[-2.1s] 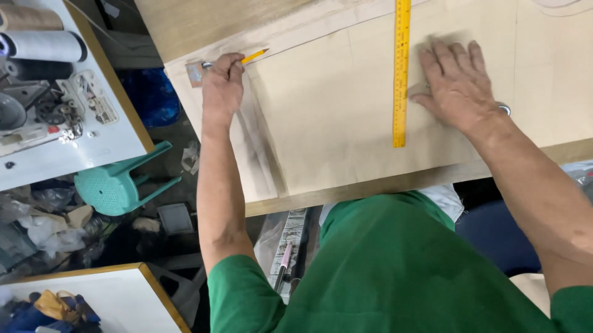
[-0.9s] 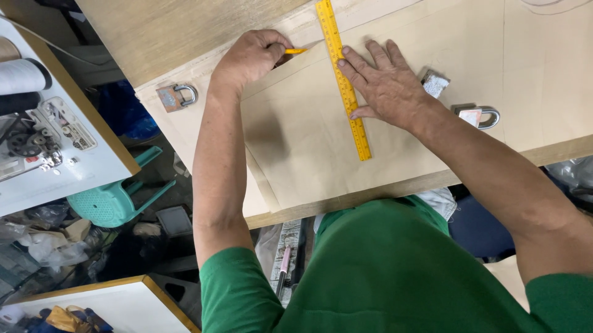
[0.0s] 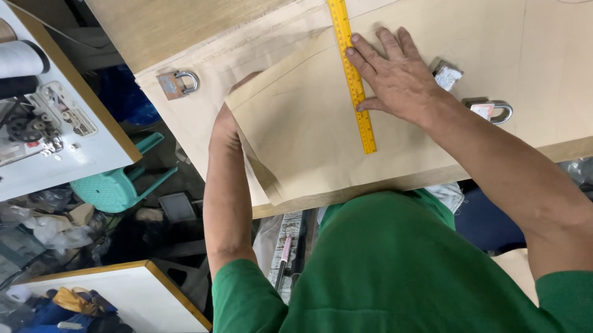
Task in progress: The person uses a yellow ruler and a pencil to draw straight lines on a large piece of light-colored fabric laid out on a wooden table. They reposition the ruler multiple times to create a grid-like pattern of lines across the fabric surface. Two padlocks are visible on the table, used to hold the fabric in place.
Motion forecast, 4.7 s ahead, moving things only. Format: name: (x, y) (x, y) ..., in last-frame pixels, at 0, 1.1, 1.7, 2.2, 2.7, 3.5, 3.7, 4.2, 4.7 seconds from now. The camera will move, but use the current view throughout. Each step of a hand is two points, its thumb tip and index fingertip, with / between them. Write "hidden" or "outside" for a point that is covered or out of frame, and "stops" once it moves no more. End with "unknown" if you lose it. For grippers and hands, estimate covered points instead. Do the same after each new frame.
yellow ruler: (352, 69) (347, 68) (348, 66) (349, 68) (334, 69) outside outside outside outside
yellow pencil: hidden (300, 43) outside (354, 87) (508, 65) outside outside outside outside
tan paper pattern piece: (417, 125) (413, 134) (454, 89) stops
left hand: (269, 99)/(276, 82) (297, 42)/(309, 47) (278, 22)/(285, 20) (342, 106)/(347, 90) (356, 106)/(340, 93) (508, 16)/outside (497, 40)/outside (496, 38)/outside (505, 34)/outside
right hand: (357, 110)/(347, 50) (354, 109)/(345, 47) (353, 110)/(345, 49) (360, 97)/(363, 73) (495, 57)/(509, 47) outside outside outside outside

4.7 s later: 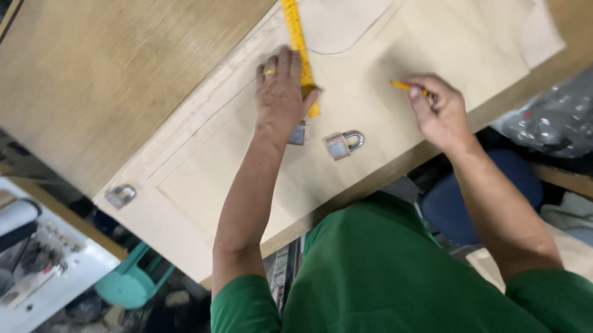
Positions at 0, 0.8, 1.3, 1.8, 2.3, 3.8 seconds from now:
yellow ruler: (300, 52) (301, 6) (541, 4) (557, 42) stops
yellow pencil: (409, 88) (524, 70) hidden hidden hidden hidden
tan paper pattern piece: (352, 116) (317, 110) (299, 120) (292, 119) (290, 123) (318, 152)
padlock with pink label: (343, 144) (343, 144) (343, 144) (343, 144) hidden (289, 151)
left hand: (319, 89)/(295, 52) (311, 89)/(310, 90) outside/(584, 27) (373, 155)/(369, 142) (355, 168)/(342, 162) (285, 153)/(284, 138)
right hand: (412, 87)/(403, 83) (512, 71)/(525, 60) (468, 104)/(468, 99) (399, 150)/(396, 154) (401, 166)/(393, 172) (369, 212)/(363, 202)

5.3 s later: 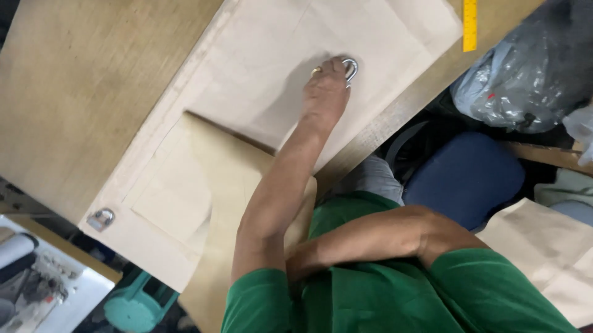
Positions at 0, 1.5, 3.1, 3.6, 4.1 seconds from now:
yellow pencil: hidden hidden (192, 176) (406, 29) outside
tan paper pattern piece: (222, 199) (176, 274) (153, 233) outside outside
padlock with pink label: (346, 71) (210, 190) stops
left hand: (348, 89)/(335, 67) (158, 273)/(146, 270) unknown
right hand: (260, 261)/(268, 264) outside (182, 188)/(199, 178) outside outside

